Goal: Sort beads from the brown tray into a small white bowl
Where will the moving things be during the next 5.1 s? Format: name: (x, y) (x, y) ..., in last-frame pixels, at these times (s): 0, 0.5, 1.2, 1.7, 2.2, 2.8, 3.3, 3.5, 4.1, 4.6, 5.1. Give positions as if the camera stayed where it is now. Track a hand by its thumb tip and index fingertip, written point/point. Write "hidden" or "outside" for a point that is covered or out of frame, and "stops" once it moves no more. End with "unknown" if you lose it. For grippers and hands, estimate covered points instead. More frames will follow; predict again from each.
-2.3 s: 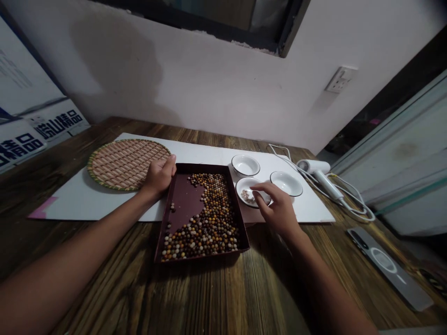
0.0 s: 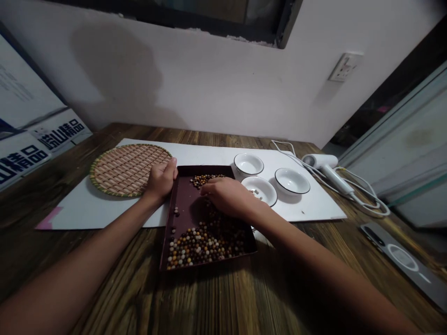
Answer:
small pale beads: hidden hidden (197, 201) (248, 159) (249, 166) (256, 169) hidden hidden hidden hidden hidden
right hand: (210, 194)/(204, 198) (208, 198)/(203, 205) (202, 204)/(197, 210) (256, 161)/(244, 162) (260, 168)/(247, 168) (270, 175)/(252, 170) (213, 206)/(209, 214) (206, 215)/(200, 219) (205, 215)/(199, 220) (207, 222)/(205, 226) (197, 221)/(200, 227)

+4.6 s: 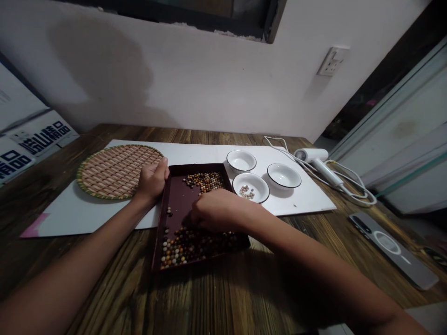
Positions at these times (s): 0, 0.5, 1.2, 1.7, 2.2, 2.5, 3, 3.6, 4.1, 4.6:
small pale beads: hidden (187, 224) (241, 172) (245, 168) hidden hidden hidden hidden hidden hidden
small pale beads: hidden hidden hidden hidden hidden hidden hidden hidden (180, 243) (235, 176)
right hand: (200, 220)/(198, 225) (190, 220)/(194, 226) (246, 171)/(246, 176) (250, 170)/(243, 167) (198, 226)/(196, 229) (196, 228)/(197, 232) (190, 245)/(191, 242) (196, 242)/(190, 250) (195, 242)/(192, 247) (244, 177)/(237, 178)

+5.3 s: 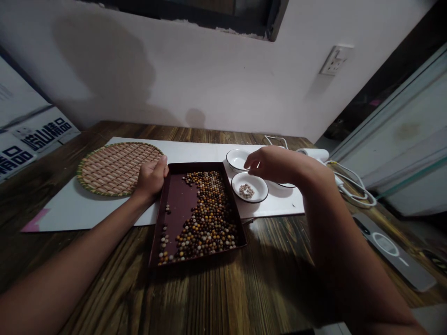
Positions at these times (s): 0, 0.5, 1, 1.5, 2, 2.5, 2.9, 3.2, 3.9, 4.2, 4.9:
small pale beads: hidden hidden hidden hidden hidden hidden hidden hidden hidden (185, 231) (244, 170)
right hand: (258, 173)/(245, 170) (251, 176)/(237, 176) (216, 225)/(208, 229) (209, 233)/(208, 235) (215, 230)/(208, 235) (213, 233)/(208, 237) (213, 237)/(210, 238) (212, 228)/(208, 230) (203, 238)/(200, 241) (201, 236)/(199, 238) (253, 169)/(247, 170)

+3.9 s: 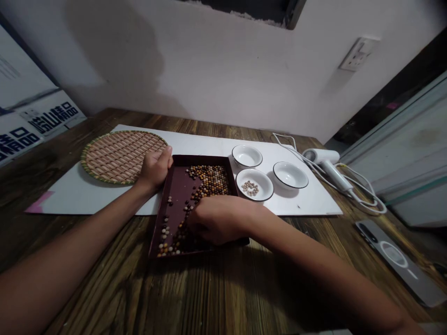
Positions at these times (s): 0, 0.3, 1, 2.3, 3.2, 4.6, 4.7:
small pale beads: hidden (187, 225) (252, 166) (260, 154) hidden hidden hidden
small pale beads: hidden hidden hidden hidden (175, 225) (259, 160) (260, 161)
right hand: (205, 233)/(202, 235) (203, 231)/(200, 233) (261, 166)/(254, 167) (266, 155)/(259, 155) (190, 226)/(184, 231) (266, 160)/(261, 161) (267, 161)/(259, 161)

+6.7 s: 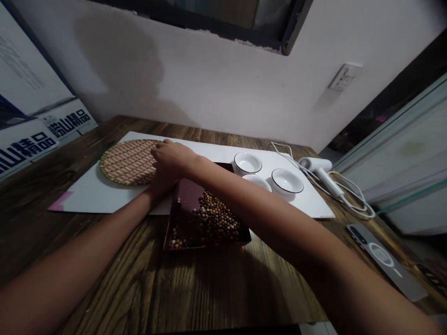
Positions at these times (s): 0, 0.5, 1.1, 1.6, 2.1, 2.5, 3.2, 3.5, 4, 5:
small pale beads: hidden hidden hidden hidden hidden hidden (232, 173) (252, 164) (256, 164) (252, 167)
right hand: (157, 161)/(155, 161) (154, 166)/(158, 158) (209, 185)/(200, 186) (210, 204)/(207, 210) (208, 206)/(202, 212) (205, 208)/(198, 214) (239, 172)/(233, 178) (259, 163)/(250, 165) (264, 165)/(253, 165) (260, 168)/(251, 167)

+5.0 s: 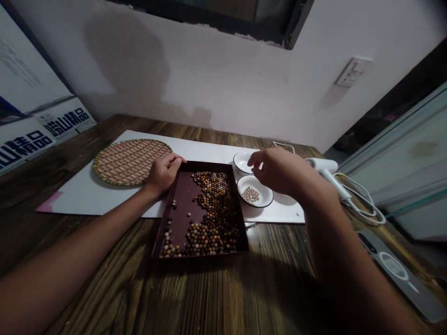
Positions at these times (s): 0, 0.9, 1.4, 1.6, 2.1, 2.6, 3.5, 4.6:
small pale beads: hidden hidden hidden hidden hidden hidden (172, 231) (264, 157)
right hand: (260, 170)/(250, 168) (216, 200)/(214, 204) (204, 204)/(206, 203) (200, 214)/(198, 215) (200, 223)/(196, 225) (193, 233)/(183, 236) (185, 236)/(179, 236) (269, 159)/(265, 159)

